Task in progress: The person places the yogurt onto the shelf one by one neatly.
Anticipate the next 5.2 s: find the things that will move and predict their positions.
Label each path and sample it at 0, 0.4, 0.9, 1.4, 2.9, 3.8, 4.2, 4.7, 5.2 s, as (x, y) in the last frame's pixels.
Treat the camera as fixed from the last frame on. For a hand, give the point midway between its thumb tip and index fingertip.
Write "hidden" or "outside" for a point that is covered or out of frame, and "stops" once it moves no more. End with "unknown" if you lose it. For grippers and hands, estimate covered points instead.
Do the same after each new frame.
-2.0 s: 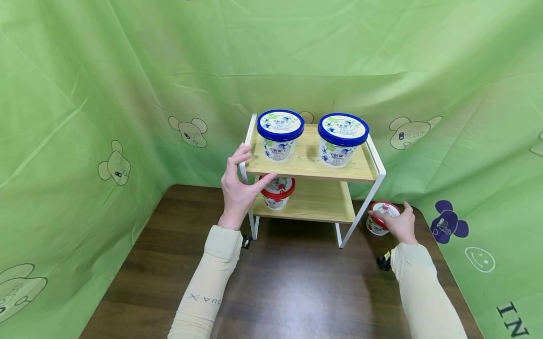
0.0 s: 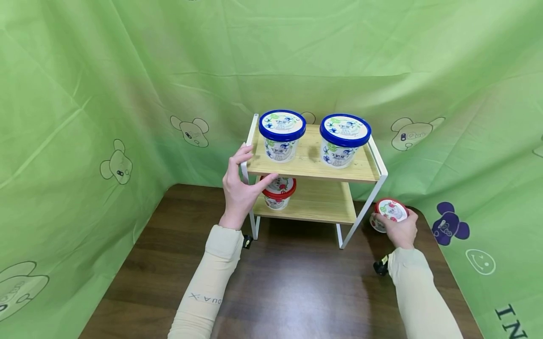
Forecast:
yogurt cup with red lid: (388, 215) (389, 213) (390, 213) (391, 212) (396, 209) stops
right hand: (401, 213) (402, 211) (404, 211) (406, 210) (409, 206) stops

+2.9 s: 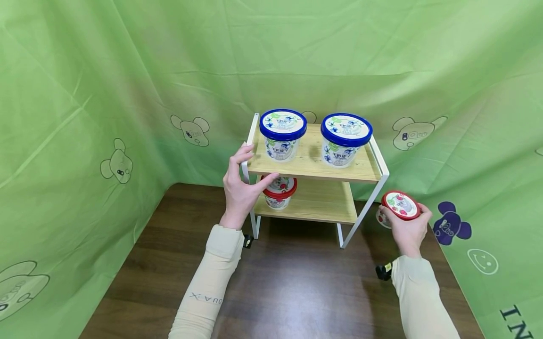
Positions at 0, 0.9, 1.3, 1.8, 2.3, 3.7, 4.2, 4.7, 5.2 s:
yogurt cup with red lid: (397, 209) (399, 209) (400, 208) (402, 207) (400, 208) (404, 205) (405, 204) stops
right hand: (410, 206) (412, 206) (414, 205) (415, 204) (414, 205) (418, 201) (419, 201) (420, 200) (423, 199)

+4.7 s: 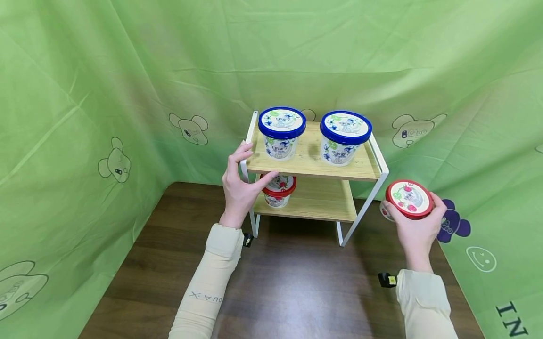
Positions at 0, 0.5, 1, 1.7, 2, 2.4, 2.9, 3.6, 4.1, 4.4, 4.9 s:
yogurt cup with red lid: (406, 202) (408, 202) (408, 201) (411, 204) (409, 205) (410, 208) (408, 209) (406, 208) (405, 207) (403, 207) (384, 209)
right hand: (419, 198) (422, 197) (423, 197) (423, 200) (422, 202) (423, 205) (422, 206) (420, 206) (419, 205) (414, 206) (396, 210)

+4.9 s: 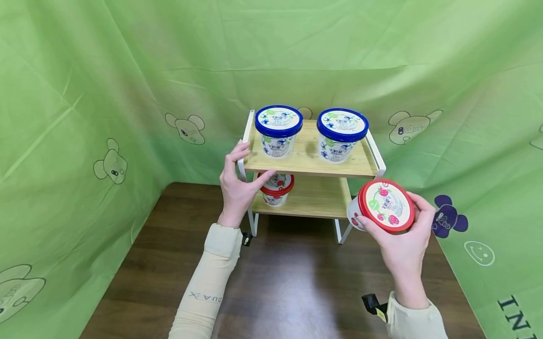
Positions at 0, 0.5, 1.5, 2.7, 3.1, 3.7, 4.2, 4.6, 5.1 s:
yogurt cup with red lid: (382, 206) (372, 209) (344, 215) (330, 210) (328, 206) (329, 201) (327, 197) stops
right hand: (394, 207) (381, 210) (351, 214) (338, 208) (336, 204) (336, 199) (335, 194) (338, 188) (337, 186)

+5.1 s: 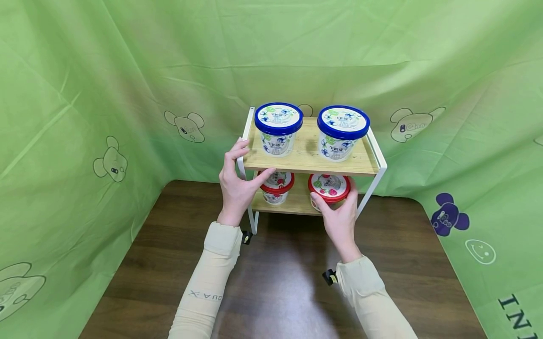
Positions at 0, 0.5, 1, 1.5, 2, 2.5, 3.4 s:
right hand: (338, 184) (341, 185) (343, 181) (344, 181) (352, 183) (352, 191) (366, 205)

